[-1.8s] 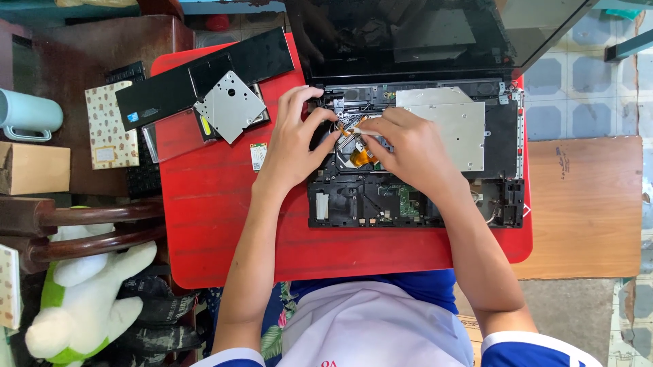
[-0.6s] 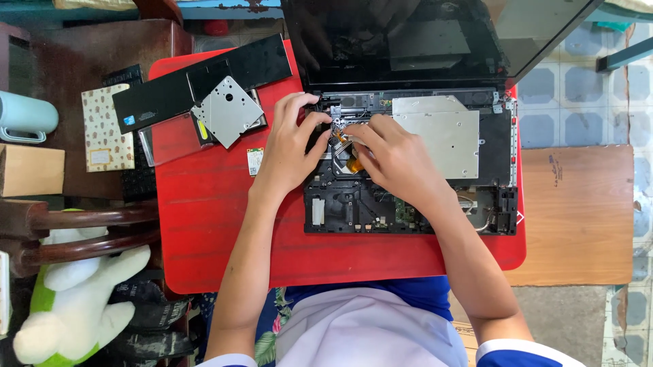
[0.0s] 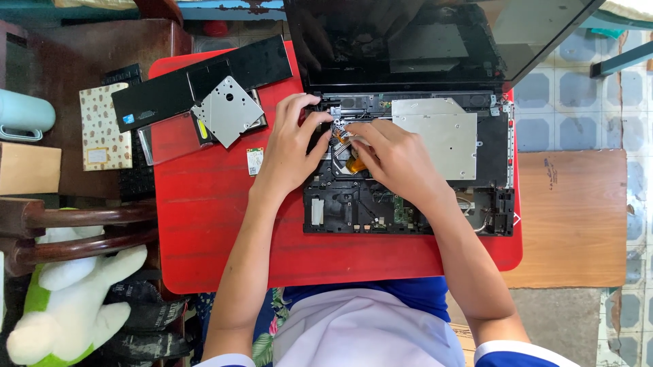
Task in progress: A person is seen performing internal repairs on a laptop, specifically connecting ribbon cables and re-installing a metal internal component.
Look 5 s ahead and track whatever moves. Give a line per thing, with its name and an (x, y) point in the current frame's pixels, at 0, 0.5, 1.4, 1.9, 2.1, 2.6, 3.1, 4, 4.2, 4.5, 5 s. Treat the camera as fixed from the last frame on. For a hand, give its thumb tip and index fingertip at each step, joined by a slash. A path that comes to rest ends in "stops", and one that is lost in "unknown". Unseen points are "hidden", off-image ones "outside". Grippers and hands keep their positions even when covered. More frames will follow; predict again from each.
white precision screwdriver: hidden hidden hidden hidden hidden hidden hidden (382, 129) (377, 133) (373, 132) (368, 132)
left hand: (327, 131)/(330, 121) (327, 130)/(329, 120) (325, 131)/(328, 118) (324, 130)/(326, 117) (322, 130)/(325, 117) (320, 127)/(324, 112) (318, 125)/(321, 103) (320, 127)/(320, 91) (321, 126)/(322, 93) (323, 126)/(322, 89) (324, 127)/(329, 97)
right hand: (354, 143)/(346, 133) (358, 143)/(349, 132) (356, 138)/(348, 132) (356, 137)/(350, 134) (356, 139)/(348, 136) (356, 139)/(347, 134) (355, 140)/(346, 131) (373, 127)/(366, 114) (365, 130)/(359, 118) (363, 132)/(355, 122) (364, 134)/(354, 125)

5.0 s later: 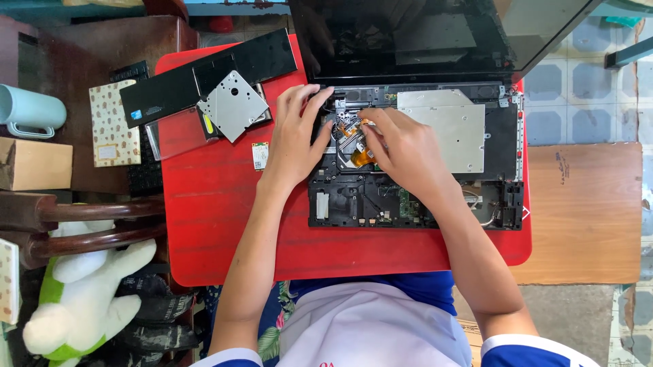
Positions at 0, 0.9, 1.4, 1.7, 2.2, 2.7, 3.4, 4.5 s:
left hand: (328, 121)/(332, 90) (325, 119)/(329, 89) (322, 114)/(325, 96) (320, 115)/(325, 96) (328, 119)/(328, 94) (333, 121)/(329, 97) (336, 123)/(329, 97) (341, 125)/(344, 104)

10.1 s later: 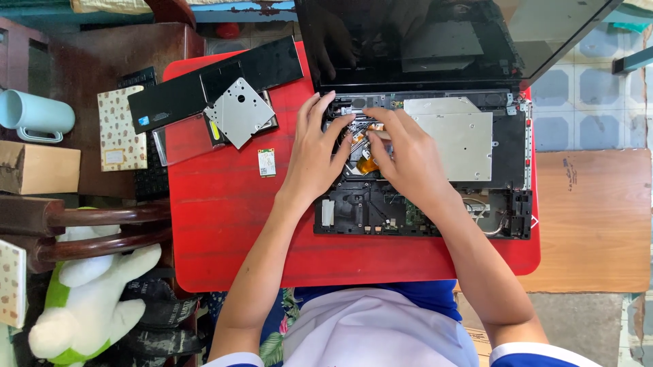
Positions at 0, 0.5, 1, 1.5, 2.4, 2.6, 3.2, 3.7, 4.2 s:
perforated silver metal plate: (240, 112) (240, 112) (240, 112) (242, 111) (246, 107) (247, 102) (249, 98) (255, 100) (259, 100)
white precision screwdriver: (383, 136) (382, 136) (382, 135) (389, 134) (399, 128) (397, 128) (392, 129) stops
left hand: (347, 135)/(351, 118) (346, 133)/(351, 117) (276, 113)/(267, 85) (260, 142)/(230, 92) (254, 140)/(233, 92) (257, 136)/(232, 87) (260, 133)/(231, 81) (267, 135)/(239, 83) (270, 136)/(244, 85)
right hand: (372, 134)/(362, 115) (372, 134)/(362, 121) (376, 137)/(366, 119) (379, 132)/(372, 105) (386, 125)/(387, 95) (383, 127)/(385, 96) (380, 129)/(381, 99) (379, 129)/(380, 100) (378, 131)/(376, 103)

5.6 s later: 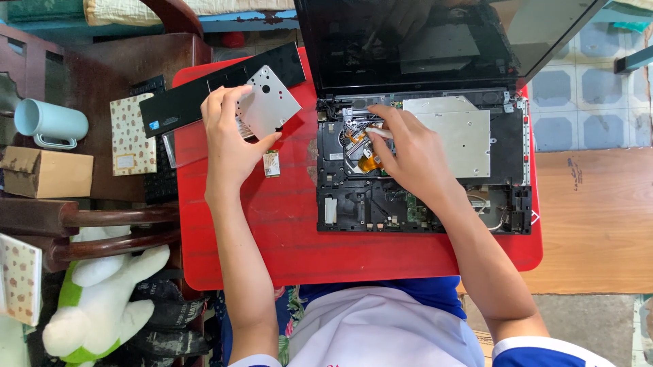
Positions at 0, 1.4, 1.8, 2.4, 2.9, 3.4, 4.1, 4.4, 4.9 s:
perforated silver metal plate: (265, 103) (266, 103) (266, 103) (264, 100) (276, 99) (273, 99) (278, 87) (238, 92) (337, 118)
white precision screwdriver: (384, 133) (384, 133) (383, 133) (383, 134) (383, 133) (383, 132) (384, 132) (385, 132) (397, 137)
left hand: (277, 136)/(251, 89) (277, 135)/(252, 90) (277, 136)/(252, 90) (276, 133)/(250, 91) (284, 133)/(263, 95) (283, 134)/(259, 95) (295, 120)/(266, 85) (221, 139)/(254, 87) (346, 170)/(313, 101)

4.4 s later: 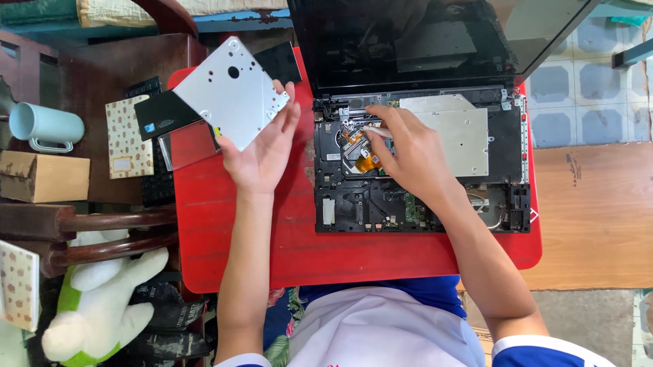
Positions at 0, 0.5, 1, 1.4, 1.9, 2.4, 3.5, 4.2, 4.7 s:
perforated silver metal plate: (232, 94) (333, 119) (353, 135) (358, 138) (345, 122) (351, 128) (362, 134) stops
white precision screwdriver: (382, 131) (393, 137) (401, 130) (397, 129) (407, 127) (400, 128) (396, 123) stops
left hand: (216, 142)/(248, 89) (342, 171)/(308, 102) (367, 175)/(342, 104) (374, 183)/(350, 104) (369, 184)/(335, 94) (345, 137)/(326, 94) (352, 155)/(344, 113) (354, 152)/(344, 115) (371, 175)/(352, 119)
right hand: (370, 132)/(365, 110) (376, 130)/(371, 116) (409, 114)/(399, 108) (405, 112)/(395, 105) (414, 110)/(405, 100) (401, 115)/(392, 105) (399, 112)/(389, 106) stops

